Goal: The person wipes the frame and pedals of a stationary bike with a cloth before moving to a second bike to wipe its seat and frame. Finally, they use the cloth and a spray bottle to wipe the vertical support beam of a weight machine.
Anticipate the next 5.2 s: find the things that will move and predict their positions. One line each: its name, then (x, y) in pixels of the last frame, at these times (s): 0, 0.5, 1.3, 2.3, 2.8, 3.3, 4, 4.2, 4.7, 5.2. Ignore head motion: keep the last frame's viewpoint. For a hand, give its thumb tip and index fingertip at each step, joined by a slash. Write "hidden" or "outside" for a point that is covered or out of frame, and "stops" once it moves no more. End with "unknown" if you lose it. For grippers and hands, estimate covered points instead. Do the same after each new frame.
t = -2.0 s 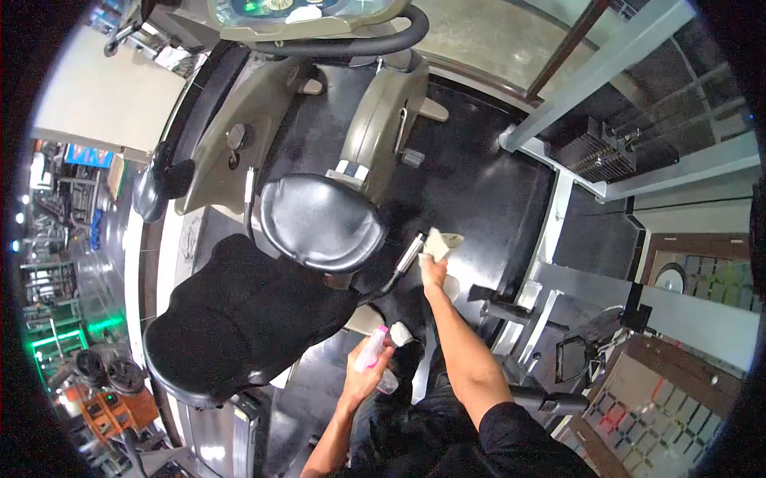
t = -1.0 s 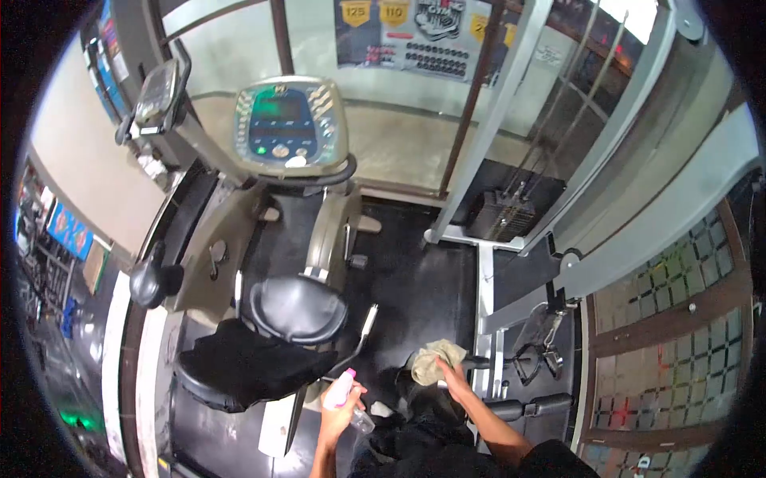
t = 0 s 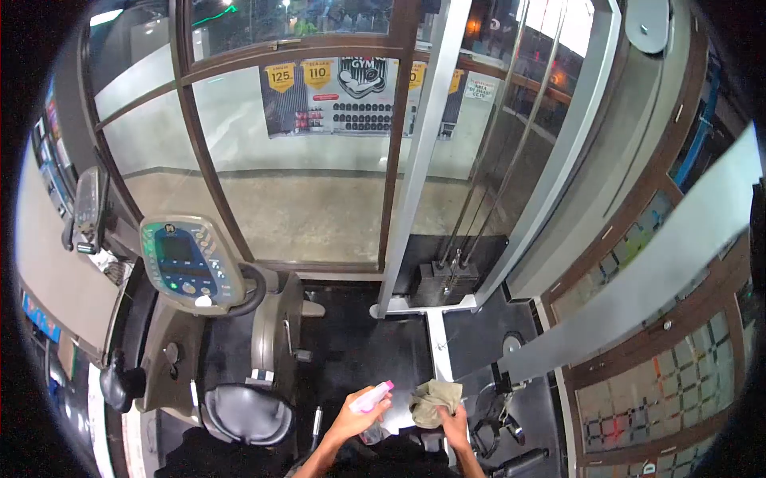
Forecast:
beige cleaning cloth: (433, 402) (406, 306) (408, 202) (427, 189) (452, 135) (423, 104) (423, 77) (418, 90) (425, 65) (421, 89)
clear spray bottle with pink nozzle: (372, 409) (351, 290) (370, 190) (388, 115) (388, 122) (362, 153) (359, 167) (357, 164) (354, 163) (352, 168)
left hand: (389, 400)/(389, 395) (365, 283)/(367, 279) (384, 186)/(388, 181) (401, 110)/(402, 113) (398, 116)/(403, 115) (371, 145)/(375, 147) (369, 165)/(369, 167) stops
right hand: (438, 406)/(441, 400) (417, 305)/(418, 300) (410, 205)/(413, 200) (430, 189)/(442, 192) (431, 145)/(449, 143) (411, 124)/(407, 111) (415, 96)/(411, 86) (410, 112)/(407, 106) (412, 89)/(410, 80) (410, 107)/(409, 98)

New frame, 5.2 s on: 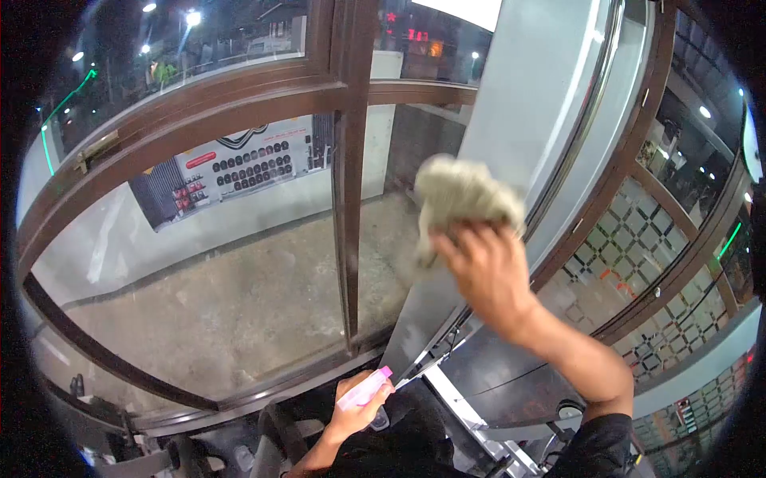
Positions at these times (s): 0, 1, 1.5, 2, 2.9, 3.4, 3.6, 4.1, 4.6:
beige cleaning cloth: (466, 206) (534, 204) (575, 252) (459, 330) (443, 339) (380, 347) (358, 339) (389, 325) (436, 245)
clear spray bottle with pink nozzle: (369, 397) (384, 394) (390, 396) (386, 392) (397, 394) (374, 385) (365, 377) (445, 383) (454, 376)
left hand: (388, 386)/(388, 387) (401, 382)/(402, 383) (407, 385)/(408, 385) (402, 381)/(405, 380) (414, 387)/(414, 381) (380, 374)/(378, 358) (384, 377)/(362, 345) (398, 331)/(359, 302) (465, 249)/(441, 229)
right hand: (456, 261)/(441, 234) (516, 208)/(543, 180) (554, 259)/(557, 246) (439, 339)/(459, 319) (443, 351)/(455, 327) (409, 386)/(412, 348) (382, 406)/(381, 357) (424, 399)/(443, 360) (439, 383)/(459, 349)

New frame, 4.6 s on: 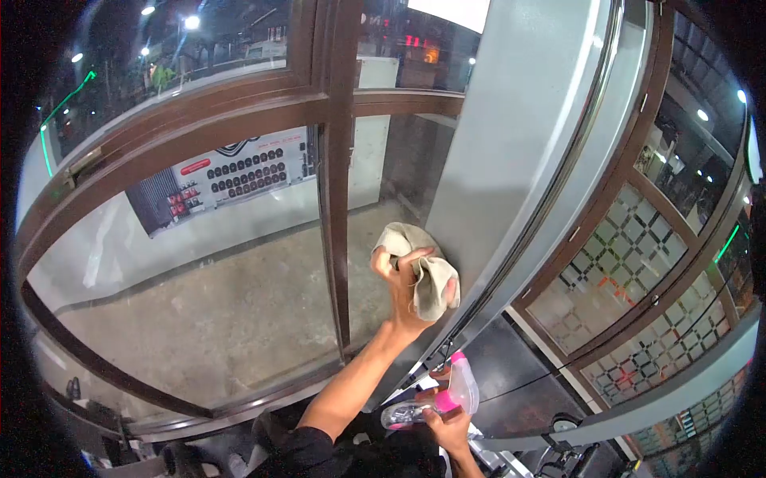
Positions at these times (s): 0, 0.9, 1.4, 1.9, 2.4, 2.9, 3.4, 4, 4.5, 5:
beige cleaning cloth: (420, 269) (430, 271) (408, 341) (438, 306) (396, 305) (406, 243) (382, 319) (411, 336) (441, 279) (397, 351)
clear spray bottle with pink nozzle: (439, 400) (445, 404) (448, 405) (454, 400) (456, 400) (462, 406) (459, 405) (463, 406) (460, 411) (455, 414)
left hand: (450, 272)/(425, 251) (452, 275)/(429, 243) (421, 344)/(407, 328) (457, 305)/(436, 285) (404, 297)/(386, 278) (418, 230)/(421, 232) (382, 306)/(380, 318) (418, 327)/(406, 318) (460, 277)/(435, 258) (400, 342)/(393, 338)
right hand: (423, 407)/(445, 373) (427, 410)/(450, 377) (429, 410)/(450, 381) (438, 404)/(457, 377) (439, 402)/(467, 370) (445, 407)/(472, 378) (441, 406)/(467, 377) (446, 408)/(469, 379) (444, 414)/(461, 387) (440, 416)/(457, 389)

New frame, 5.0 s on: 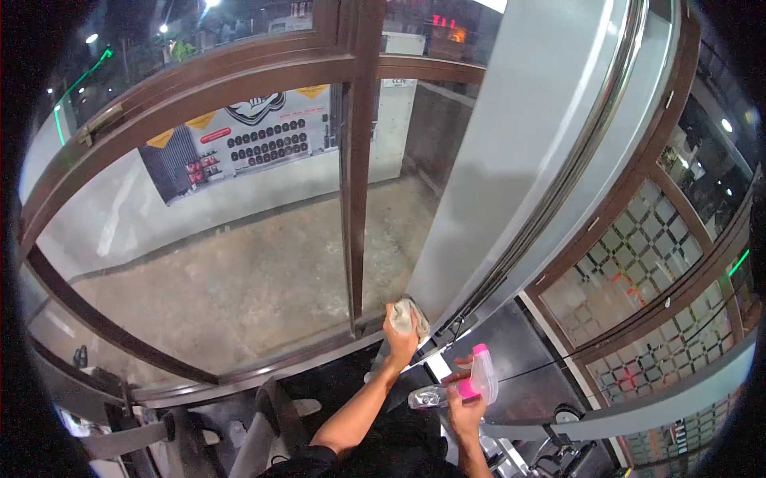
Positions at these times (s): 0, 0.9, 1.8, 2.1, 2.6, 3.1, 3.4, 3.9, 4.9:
beige cleaning cloth: (408, 318) (406, 328) (444, 267) (443, 265) (420, 297) (409, 262) (432, 207) (387, 311) (434, 307)
left hand: (412, 309)/(406, 305) (410, 330)/(402, 310) (474, 308)/(445, 256) (470, 315)/(446, 254) (432, 302)/(417, 289) (408, 256)/(400, 244) (449, 179)/(456, 176) (398, 286)/(398, 282) (445, 322)/(438, 308)
right hand: (447, 388)/(467, 361) (450, 397)/(471, 371) (454, 395)/(478, 362) (446, 389)/(469, 356) (437, 381)/(462, 349) (433, 383)/(456, 354) (436, 384)/(459, 353) (429, 386)/(453, 355) (450, 390)/(467, 364)

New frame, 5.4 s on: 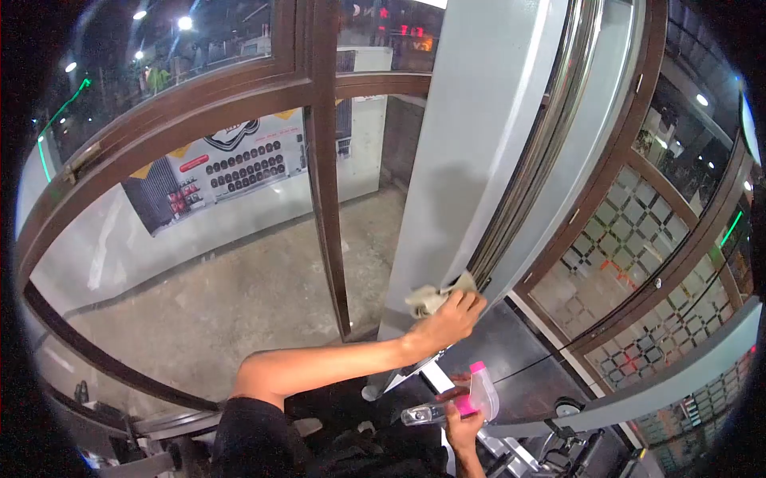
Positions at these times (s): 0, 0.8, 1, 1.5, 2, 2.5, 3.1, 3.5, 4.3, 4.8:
beige cleaning cloth: (439, 296) (428, 300) (411, 326) (411, 311) (388, 331) (394, 278) (385, 322) (406, 317) (388, 273) (385, 326)
left hand: (460, 318)/(465, 301) (457, 317)/(463, 305) (432, 348)/(438, 338) (415, 328)/(410, 316) (394, 337)/(382, 322) (393, 272)/(381, 261) (383, 314)/(373, 303) (410, 325)/(400, 309) (384, 268)/(375, 251) (380, 318)/(371, 307)

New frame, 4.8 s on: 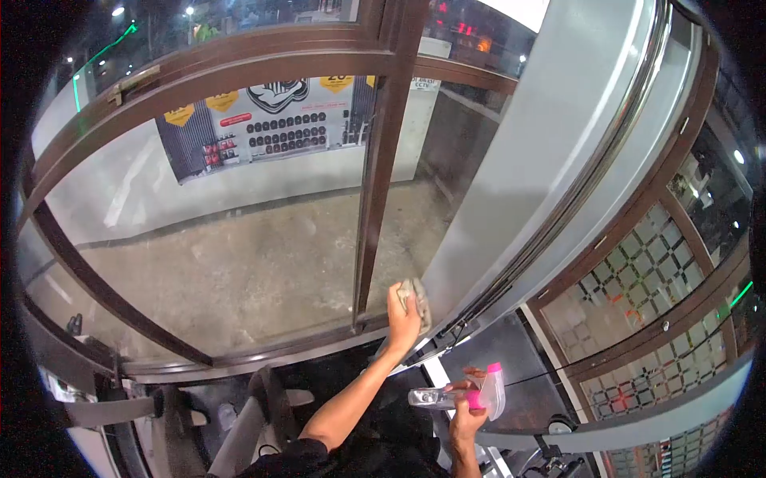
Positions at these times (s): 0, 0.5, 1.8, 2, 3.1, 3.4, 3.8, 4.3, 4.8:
beige cleaning cloth: (414, 306) (429, 323) (473, 281) (443, 314) (477, 299) (458, 305) (478, 348) (509, 421) (543, 457)
clear spray bottle with pink nozzle: (467, 397) (502, 367) (529, 356) (535, 359) (557, 355) (560, 365) (571, 401) (575, 444) outside
left hand: (411, 297)/(403, 285) (429, 329)/(423, 310) (492, 307)/(504, 298) (458, 346)/(467, 340) (490, 328)/(504, 319) (478, 328)/(488, 320) (471, 359)/(482, 353) (521, 399)/(524, 406) (555, 446)/(562, 443)
right hand: (457, 394)/(475, 371) (496, 350)/(504, 340) (532, 332)/(534, 327) (539, 338)/(541, 328) (564, 334)/(564, 326) (569, 346)/(568, 338) (578, 383)/(581, 380) (570, 440)/(594, 437) outside

